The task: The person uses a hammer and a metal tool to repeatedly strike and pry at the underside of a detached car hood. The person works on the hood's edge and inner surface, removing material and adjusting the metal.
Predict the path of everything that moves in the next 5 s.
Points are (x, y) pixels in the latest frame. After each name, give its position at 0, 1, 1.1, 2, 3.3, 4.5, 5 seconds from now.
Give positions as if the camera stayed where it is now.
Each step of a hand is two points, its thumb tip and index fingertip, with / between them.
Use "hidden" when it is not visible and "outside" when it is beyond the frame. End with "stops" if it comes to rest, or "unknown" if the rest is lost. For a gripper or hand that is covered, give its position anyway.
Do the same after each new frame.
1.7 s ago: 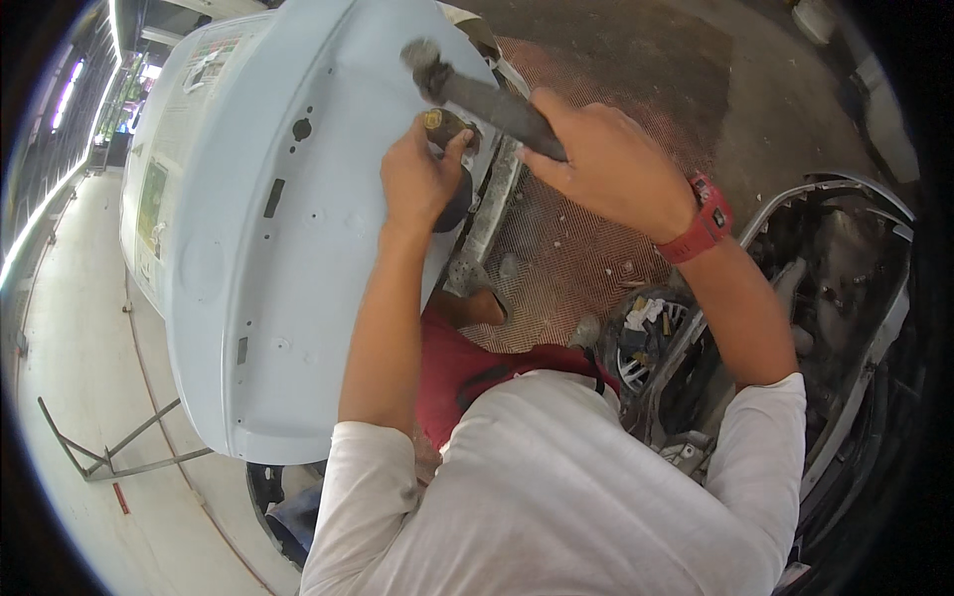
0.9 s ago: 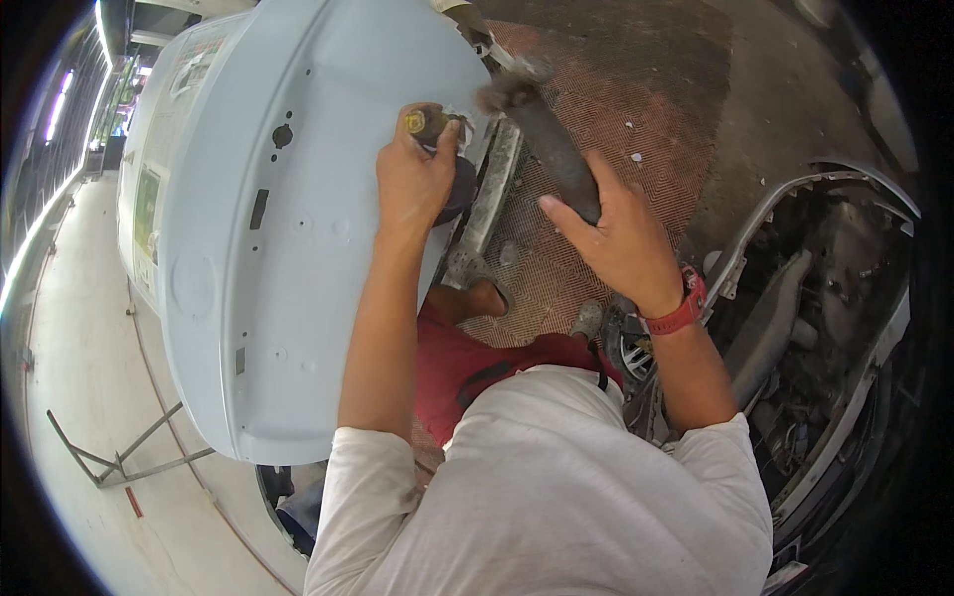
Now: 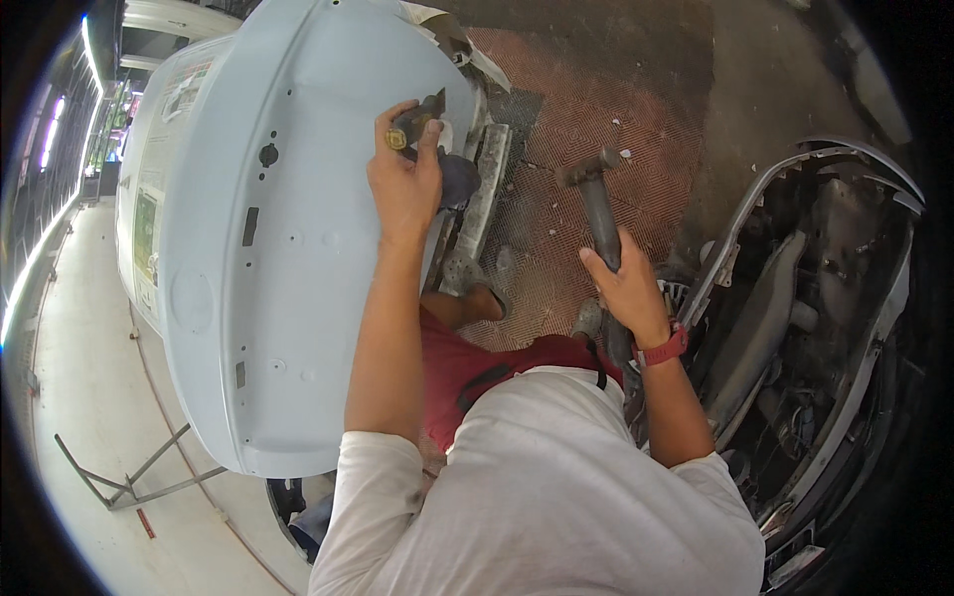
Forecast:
hammer with dark handle: (601, 221) (581, 253) (580, 254) (579, 270) (578, 263) (547, 256) (506, 219)
scraper with yellow and black handle: (413, 124) (443, 165) (448, 167) (454, 166) (453, 196) (416, 175) (415, 168)
dark blue cloth: (458, 180) hidden hidden hidden hidden (441, 233) (436, 230)
left hand: (436, 124)/(413, 105) (448, 202)/(447, 166) (458, 204)/(453, 168) (479, 188)/(457, 154) (470, 234)/(457, 201) (434, 185)/(423, 158) (431, 178)/(424, 154)
right hand: (585, 252)/(600, 251) (569, 278)/(585, 275) (568, 278)/(584, 275) (565, 293)/(581, 291) (562, 281)/(576, 282) (535, 286)/(551, 270) (485, 263)/(509, 212)

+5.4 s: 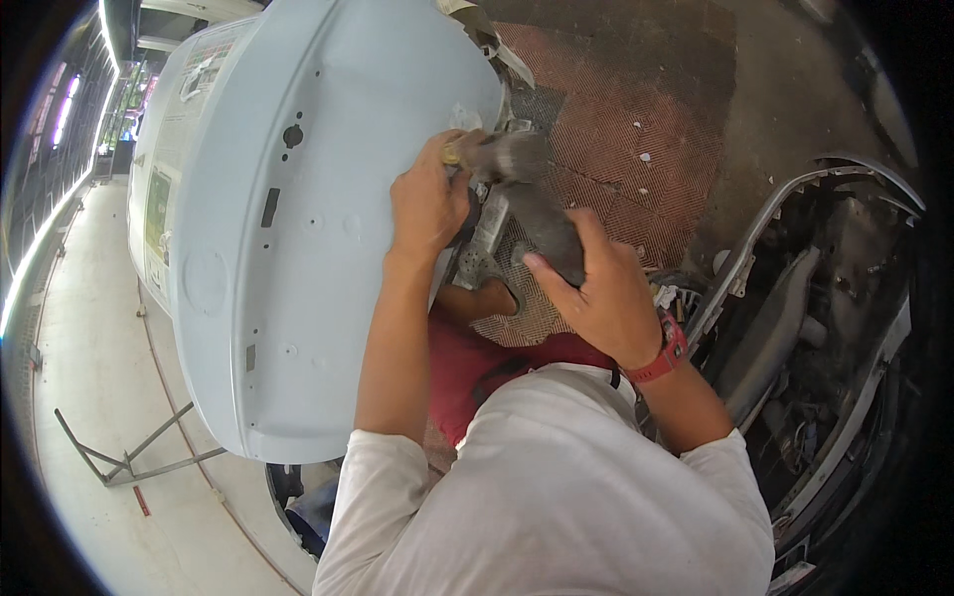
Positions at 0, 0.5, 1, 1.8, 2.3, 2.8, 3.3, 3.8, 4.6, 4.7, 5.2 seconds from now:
hammer with dark handle: (540, 216) (556, 205) (546, 212) (600, 241) (632, 270) (609, 269) (616, 269) (619, 267) (620, 253) (618, 250) (634, 243)
scraper with yellow and black handle: (459, 152) (456, 146) (474, 147) (449, 157) (463, 260) (460, 226) (518, 224) (498, 174) (511, 135) stops
dark blue cloth: (468, 213) (474, 204) (476, 205) (479, 207) (493, 310) (488, 307) (532, 317) (543, 257) (565, 206) (570, 206) (572, 196)
left hand: (464, 169)/(462, 137) (466, 159)/(462, 133) (476, 162)/(472, 131) (467, 168)/(448, 144) (479, 261)/(463, 241) (420, 227)/(455, 206) (494, 242)/(531, 231) (524, 195)/(525, 186) (542, 141)/(540, 139) (545, 144)/(541, 142) (545, 134)/(544, 134)
right hand: (537, 256)/(562, 222) (543, 256)/(570, 225) (543, 247)/(565, 223) (579, 269)/(600, 262) (614, 285)/(629, 282) (593, 284)/(609, 279) (598, 284)/(613, 287) (599, 285)/(614, 286) (610, 243)/(609, 259) (610, 241)/(608, 255) (629, 226)/(623, 244)

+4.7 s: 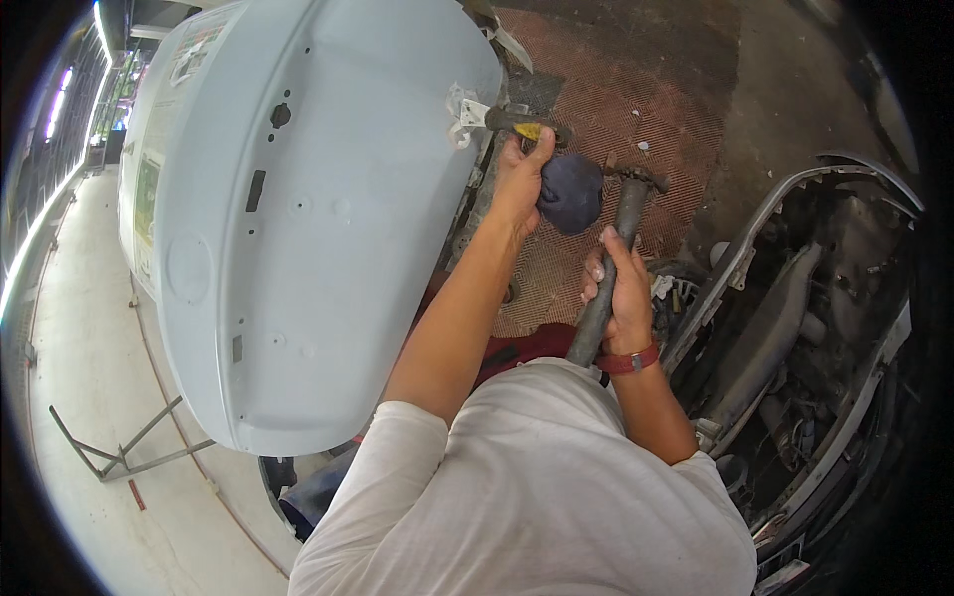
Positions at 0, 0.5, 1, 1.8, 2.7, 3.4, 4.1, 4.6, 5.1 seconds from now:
hammer with dark handle: (620, 238) (636, 232) (617, 216) (597, 218) (582, 221) (596, 204) (629, 220) (618, 228) (658, 238)
scraper with yellow and black handle: (511, 124) (514, 117) (514, 120) (509, 123) (504, 124) (505, 116) (496, 137) (509, 129) (508, 125)
dark blue cloth: (569, 192) (571, 181) (567, 183) (548, 188) (540, 188) (549, 177) (547, 222) (540, 205) (548, 198)
left hand: (544, 126)/(540, 124) (545, 117)/(543, 117) (545, 120)/(541, 119) (543, 129)/(532, 129) (537, 128)/(530, 132) (538, 122)/(532, 122) (498, 153)/(519, 135) (540, 142)/(539, 144) (540, 133)/(539, 129)
right hand: (611, 229)/(609, 244) (632, 214)/(625, 233) (605, 194)/(603, 209) (580, 202)/(581, 217) (581, 210)/(579, 221) (581, 198)/(580, 208) (611, 218)/(614, 227) (599, 220)/(604, 231) (652, 213)/(649, 224)

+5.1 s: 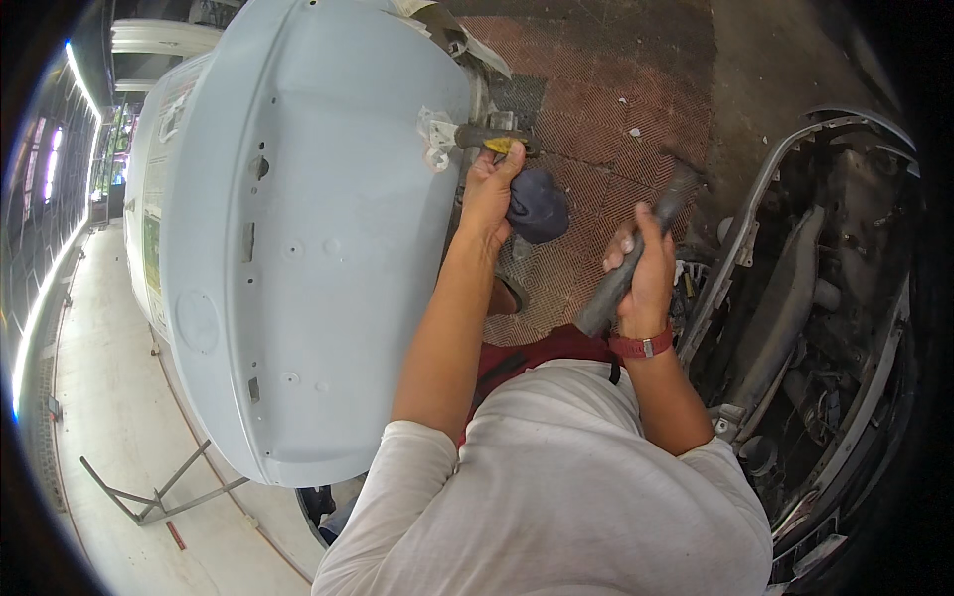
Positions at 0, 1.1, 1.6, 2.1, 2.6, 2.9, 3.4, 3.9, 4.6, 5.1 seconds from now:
hammer with dark handle: (651, 231) (610, 205) (600, 174) (596, 161) (624, 196) (633, 212) (595, 187) (632, 237) (597, 248) (544, 269)
scraper with yellow and black handle: (486, 139) (483, 125) (475, 116) (470, 115) (482, 137) (483, 131) (480, 128) (470, 144) (452, 208) (431, 198)
dark blue cloth: (537, 206) (544, 187) (539, 169) (538, 165) (539, 202) (548, 194) (541, 182) (529, 181) (468, 279) (443, 268)
left hand: (518, 142)/(518, 137) (516, 123)/(521, 124) (505, 111)/(510, 112) (500, 109)/(504, 104) (514, 141)/(516, 136) (512, 131)/(520, 130) (508, 124)/(514, 121) (435, 134)/(471, 130) (435, 188)/(469, 193) (413, 180)/(452, 194)
right hand: (642, 206)/(640, 217) (588, 194)/(589, 204) (573, 180)/(581, 187) (570, 175)/(579, 175) (597, 209)/(605, 214) (606, 203)/(607, 210) (569, 212)/(574, 212) (609, 237)/(617, 244) (573, 266)/(580, 266) (526, 304)/(547, 270)

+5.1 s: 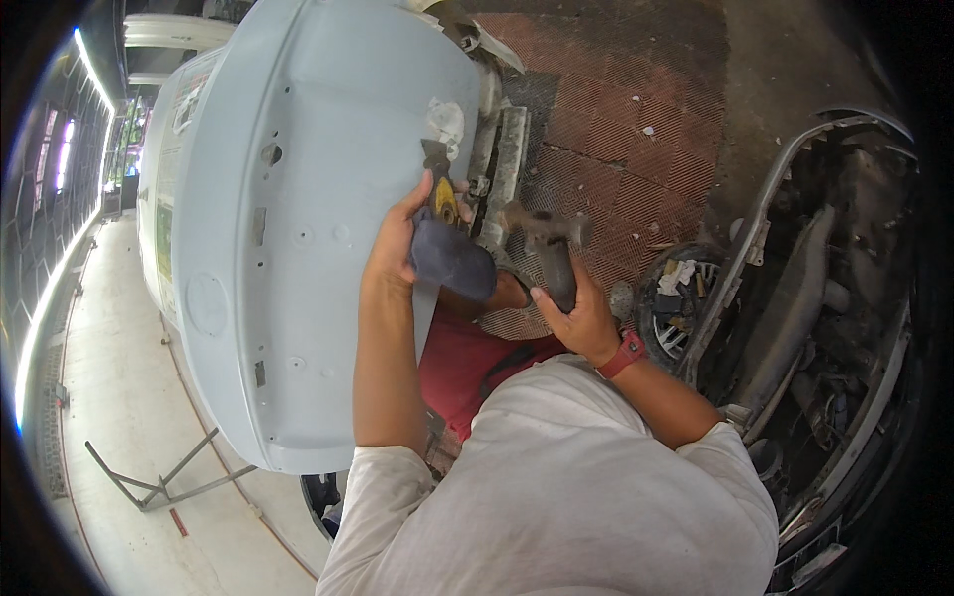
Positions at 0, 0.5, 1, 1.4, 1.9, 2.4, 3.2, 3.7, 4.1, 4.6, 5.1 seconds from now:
hammer with dark handle: (553, 261) (521, 350) (476, 289) (497, 337) (476, 273) (490, 290) (547, 303) (549, 236) (590, 228) (621, 235) (642, 266)
scraper with yellow and black handle: (441, 188) (433, 188) (440, 185) (443, 183) (446, 181) (443, 185) (449, 177) (451, 246) (509, 246) (560, 254) (527, 270)
dark blue cloth: (452, 258) (439, 253) (429, 239) (449, 245) (440, 237) (439, 247) (450, 255) (480, 313) (530, 315) (569, 322) (544, 322)
left hand: (424, 170)/(462, 184) (415, 168)/(452, 185) (423, 165)/(451, 181) (428, 165)/(456, 183) (434, 157)/(460, 179) (432, 162)/(455, 182) (457, 183)/(470, 194) (471, 256)/(463, 244) (525, 262)/(520, 253) (571, 278)/(562, 260) (535, 277)/(535, 270)
right hand: (534, 295)/(556, 262) (506, 343)/(518, 310) (501, 307)/(503, 277) (501, 305)/(506, 286) (505, 292)/(502, 273) (508, 289)/(513, 260) (556, 321)/(565, 300) (534, 261)/(549, 238) (570, 252)/(580, 248) (601, 243)/(610, 241) (626, 264)/(635, 269)

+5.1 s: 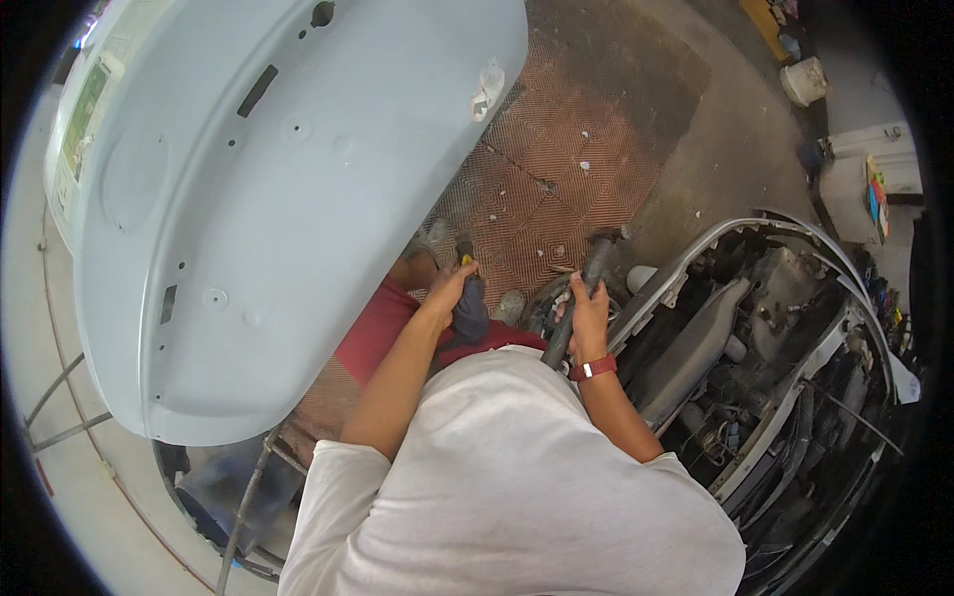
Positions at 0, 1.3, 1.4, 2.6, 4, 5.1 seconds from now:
hammer with dark handle: (587, 280) (602, 302) (601, 301) (604, 302) stops
scraper with yellow and black handle: (465, 255) (410, 221) (406, 225) (400, 223) (407, 224) (409, 224)
dark blue cloth: (470, 310) (428, 295) stops
light blue-gray car trunk lid: (291, 176) (216, 203) (210, 213) (234, 156) (239, 159) (226, 159)
left hand: (475, 263)/(469, 257) (427, 240)/(406, 204) (425, 241)/(404, 203) (427, 239)/(398, 200) (429, 239)/(403, 198) (429, 240)/(385, 206)
right hand: (574, 274)/(578, 281) (589, 287)/(590, 286) (592, 287)/(593, 287) (598, 288)/(598, 296) stops

